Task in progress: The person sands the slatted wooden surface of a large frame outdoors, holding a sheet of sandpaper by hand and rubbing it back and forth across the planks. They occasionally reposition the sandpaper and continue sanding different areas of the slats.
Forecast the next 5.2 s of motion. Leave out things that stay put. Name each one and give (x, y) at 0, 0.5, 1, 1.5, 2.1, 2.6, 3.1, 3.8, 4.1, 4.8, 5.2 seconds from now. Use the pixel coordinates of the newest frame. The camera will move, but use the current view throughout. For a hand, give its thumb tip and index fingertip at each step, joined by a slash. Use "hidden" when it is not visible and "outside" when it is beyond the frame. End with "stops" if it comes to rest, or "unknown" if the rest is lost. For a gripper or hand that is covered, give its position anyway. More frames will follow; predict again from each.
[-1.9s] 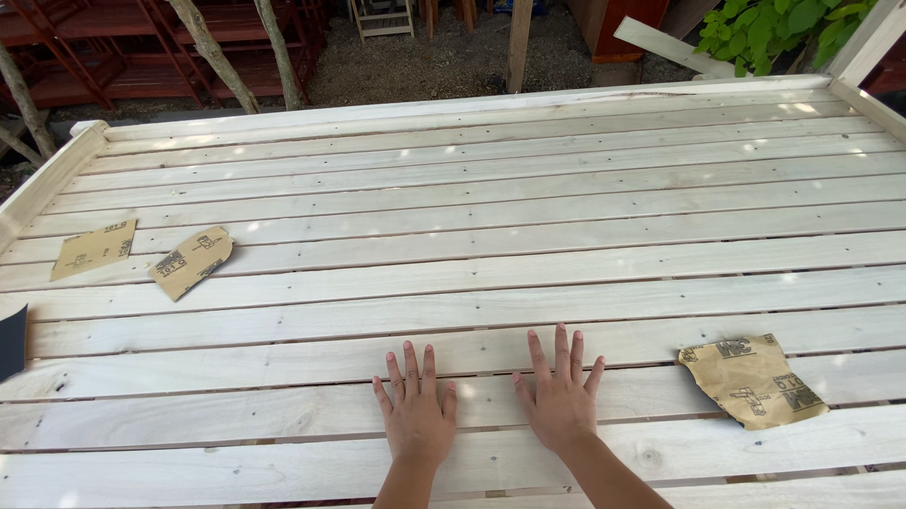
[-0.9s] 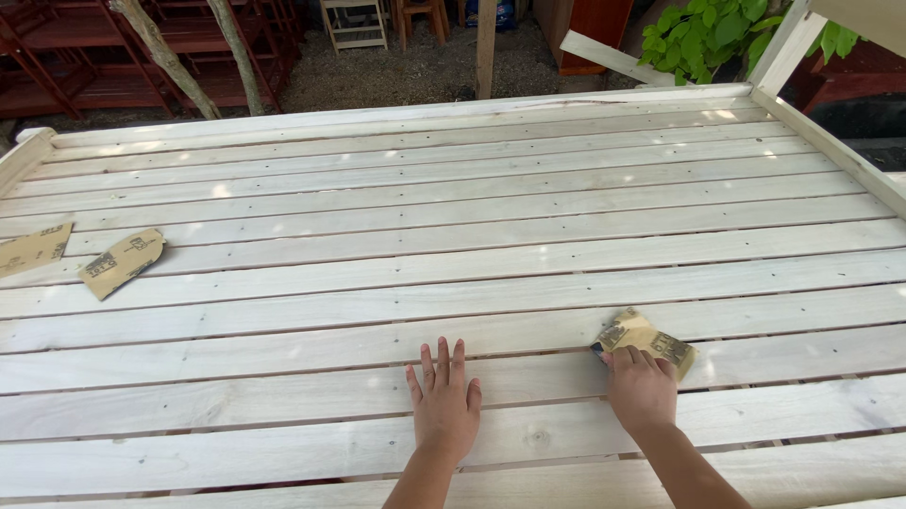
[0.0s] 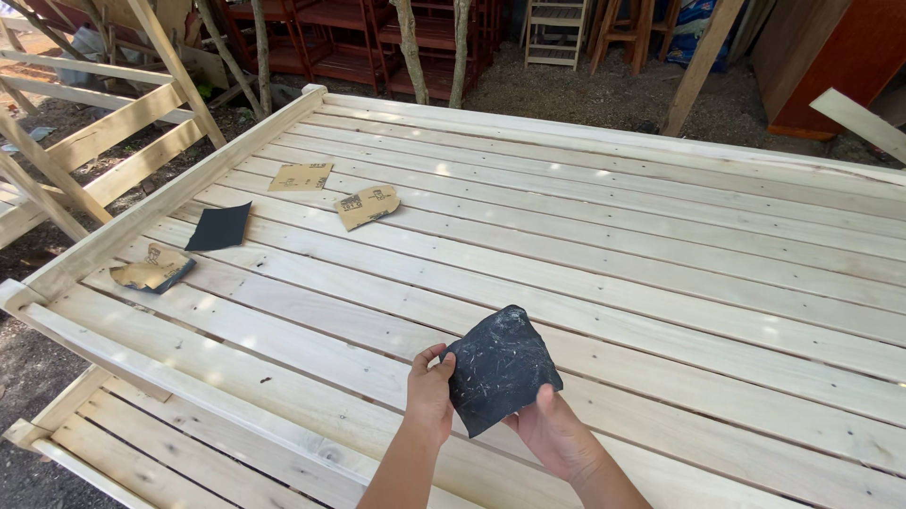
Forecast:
worn tan sandpaper sheet with black grit side: (498, 369) (349, 330) (321, 354) (288, 315) (243, 316) (309, 256) (304, 281) (249, 314) (303, 288) (295, 274) (297, 299)
crumpled tan sandpaper with dark folded edge: (153, 269) (153, 269) (153, 269) (153, 269) (217, 236) (263, 205) (255, 197) stops
flat black sandpaper sheet: (219, 228) (219, 228) (219, 228) (219, 228) (219, 228) (253, 185) stops
left hand: (452, 354)/(449, 345) (324, 362)/(318, 340) (286, 373)/(276, 348) (247, 330)/(229, 306) (278, 302)/(277, 277) (313, 265)/(317, 239) (286, 307)/(287, 283) (264, 319)/(261, 288) (266, 316)/(263, 288) (262, 315)/(260, 286) (278, 305)/(276, 280)
right hand: (545, 376)/(503, 356) (378, 355)/(386, 313) (324, 390)/(327, 357) (296, 345)/(306, 316) (268, 359)/(279, 322) (328, 279)/(349, 257) (324, 308)/(343, 281) (279, 354)/(293, 316) (317, 307)/(340, 284) (308, 294)/(332, 269) (310, 322)/(335, 297)

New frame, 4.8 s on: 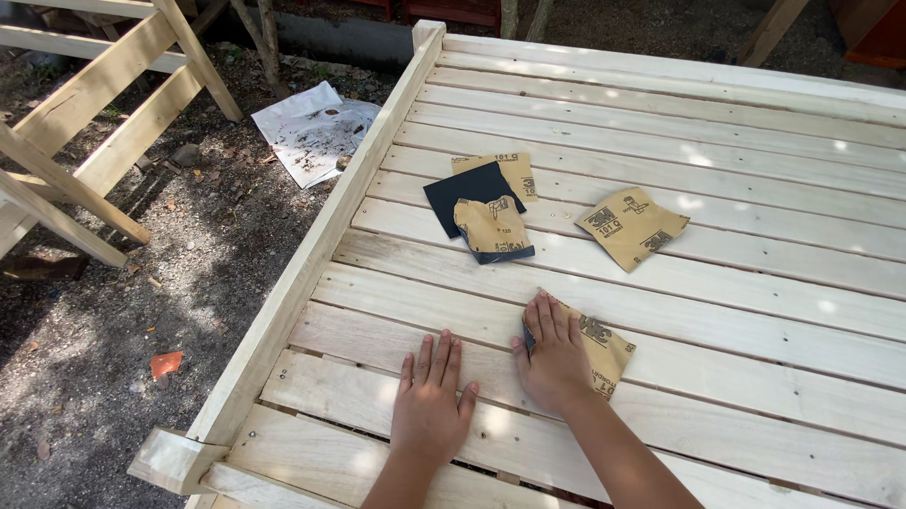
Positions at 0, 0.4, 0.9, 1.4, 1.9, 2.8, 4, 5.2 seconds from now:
worn tan sandpaper sheet with black grit side: (580, 351) (591, 391) (594, 382) (592, 385) (598, 400) (577, 428) (558, 423) (629, 372)
left hand: (474, 384)/(453, 339) (493, 368)/(467, 326) (496, 371)/(470, 328) (506, 368)/(487, 325) (504, 371)/(486, 328) (488, 370)/(481, 331) (465, 388)/(455, 346) (478, 373)/(464, 334)
right hand: (513, 342)/(529, 302) (527, 381)/(542, 340) (533, 371)/(550, 330) (528, 371)/(546, 333) (531, 386)/(550, 340) (504, 415)/(528, 364) (487, 417)/(491, 368) (599, 397)/(596, 379)

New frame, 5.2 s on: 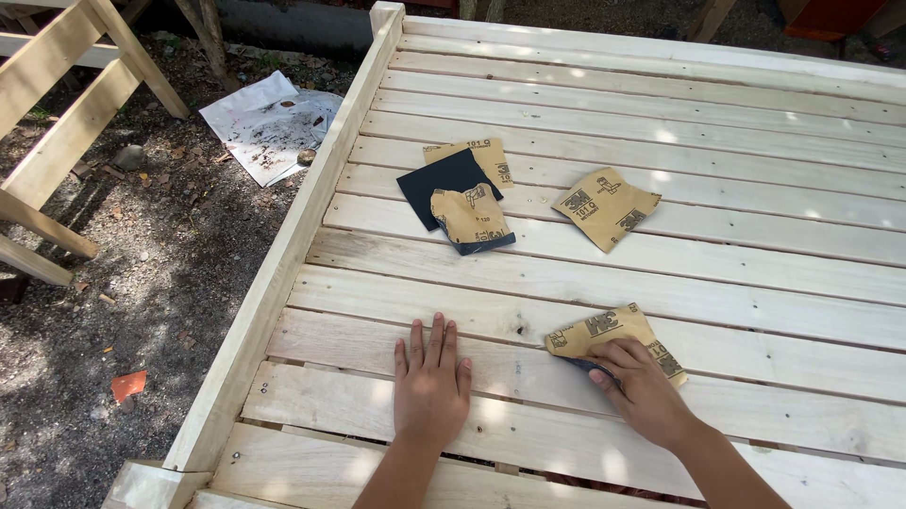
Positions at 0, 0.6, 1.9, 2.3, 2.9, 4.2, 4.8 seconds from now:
worn tan sandpaper sheet with black grit side: (613, 346) (608, 343) (549, 332) (566, 338) (525, 331) (602, 345) (670, 349)
left hand: (467, 361)/(450, 324) (476, 354)/(455, 314) (472, 342)/(458, 304) (474, 342)/(458, 306) (471, 340)/(452, 301) (468, 339)/(447, 301) (505, 339)/(481, 301)
right hand: (587, 373)/(581, 356) (575, 362)/(568, 348) (522, 355)/(535, 358) (532, 355)/(544, 353) (497, 352)/(516, 358) (576, 359)/(594, 361) (653, 368)/(663, 359)

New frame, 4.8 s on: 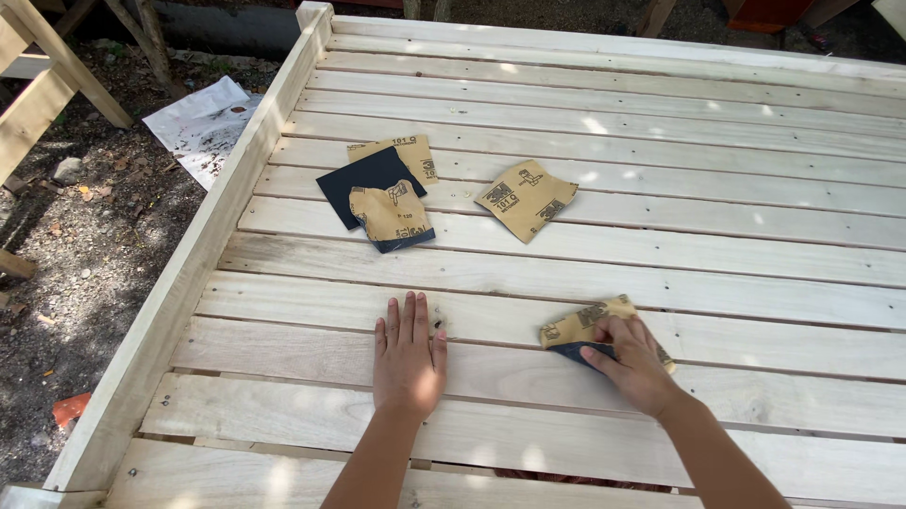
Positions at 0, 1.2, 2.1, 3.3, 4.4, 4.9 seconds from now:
worn tan sandpaper sheet with black grit side: (604, 334) (639, 342) (626, 324) (632, 321) (592, 316) (642, 321)
right hand: (588, 353)/(600, 344) (605, 361)/(606, 354) (588, 368)/(577, 356) (600, 354)/(626, 354) (571, 358)/(564, 348) (607, 359)/(603, 351)

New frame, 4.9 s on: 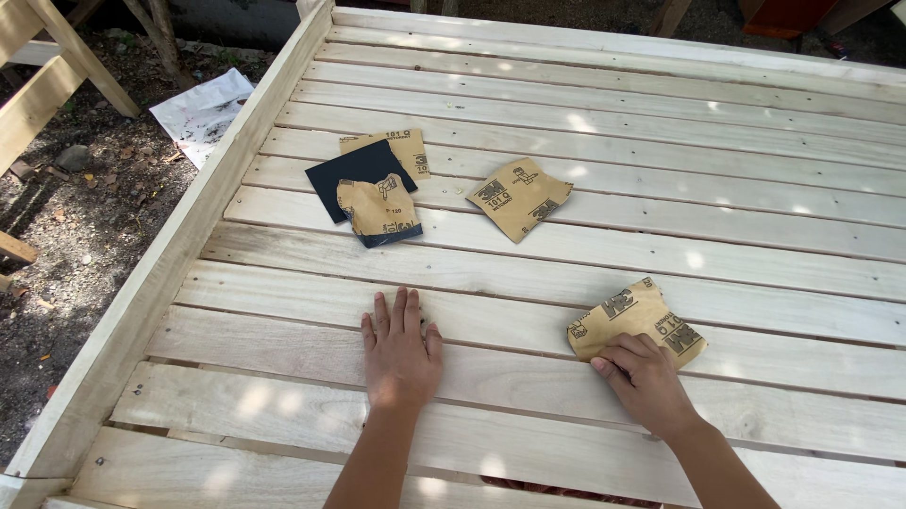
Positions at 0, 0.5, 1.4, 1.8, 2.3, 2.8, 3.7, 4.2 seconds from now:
worn tan sandpaper sheet with black grit side: (636, 328) (640, 332) (650, 331) (586, 277) (515, 275) (521, 275) (466, 268) (548, 305)
left hand: (432, 327)/(410, 292) (431, 326)/(408, 294) (417, 321)/(396, 290) (412, 317)/(393, 289) (408, 303)/(390, 275) (409, 304)/(390, 273) (404, 304)/(385, 272) (427, 309)/(413, 273)
right hand: (598, 365)/(595, 357) (631, 386)/(616, 362) (641, 374)/(631, 362) (590, 295)/(593, 291) (495, 307)/(488, 300) (499, 307)/(497, 297) (451, 305)/(445, 297) (498, 341)/(493, 302)

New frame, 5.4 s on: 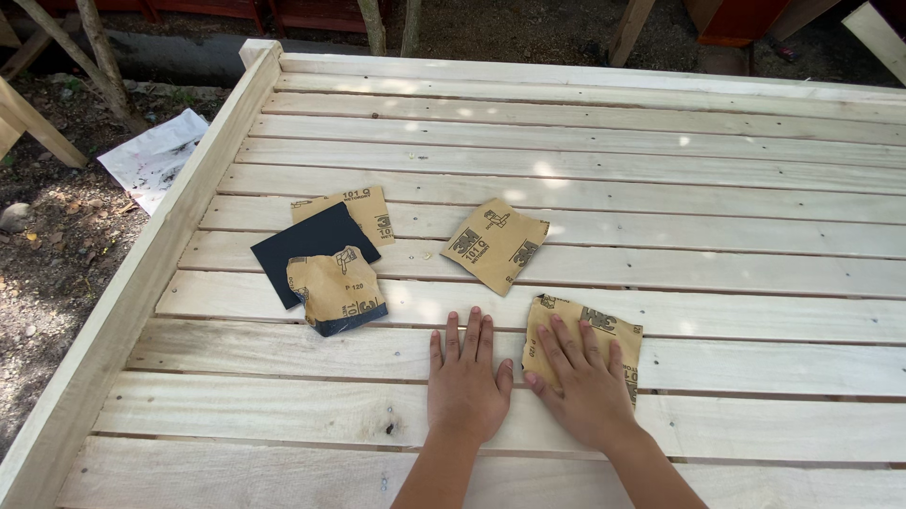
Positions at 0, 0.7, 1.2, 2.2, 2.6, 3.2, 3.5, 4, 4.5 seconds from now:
worn tan sandpaper sheet with black grit side: (583, 346) (596, 339) (610, 364) (632, 341) (643, 343) (652, 344) (640, 345) (663, 353) (624, 333)
left hand: (509, 361)/(487, 316) (519, 314)/(508, 280) (507, 324)/(479, 289) stops
right hand: (531, 378)/(546, 330) (534, 353)/(562, 305) (545, 359)/(556, 318) (566, 326)/(583, 290) (580, 327)/(598, 292) (608, 303)/(608, 296) (603, 300)/(605, 296) (615, 323)/(627, 300) (559, 315)/(571, 277)

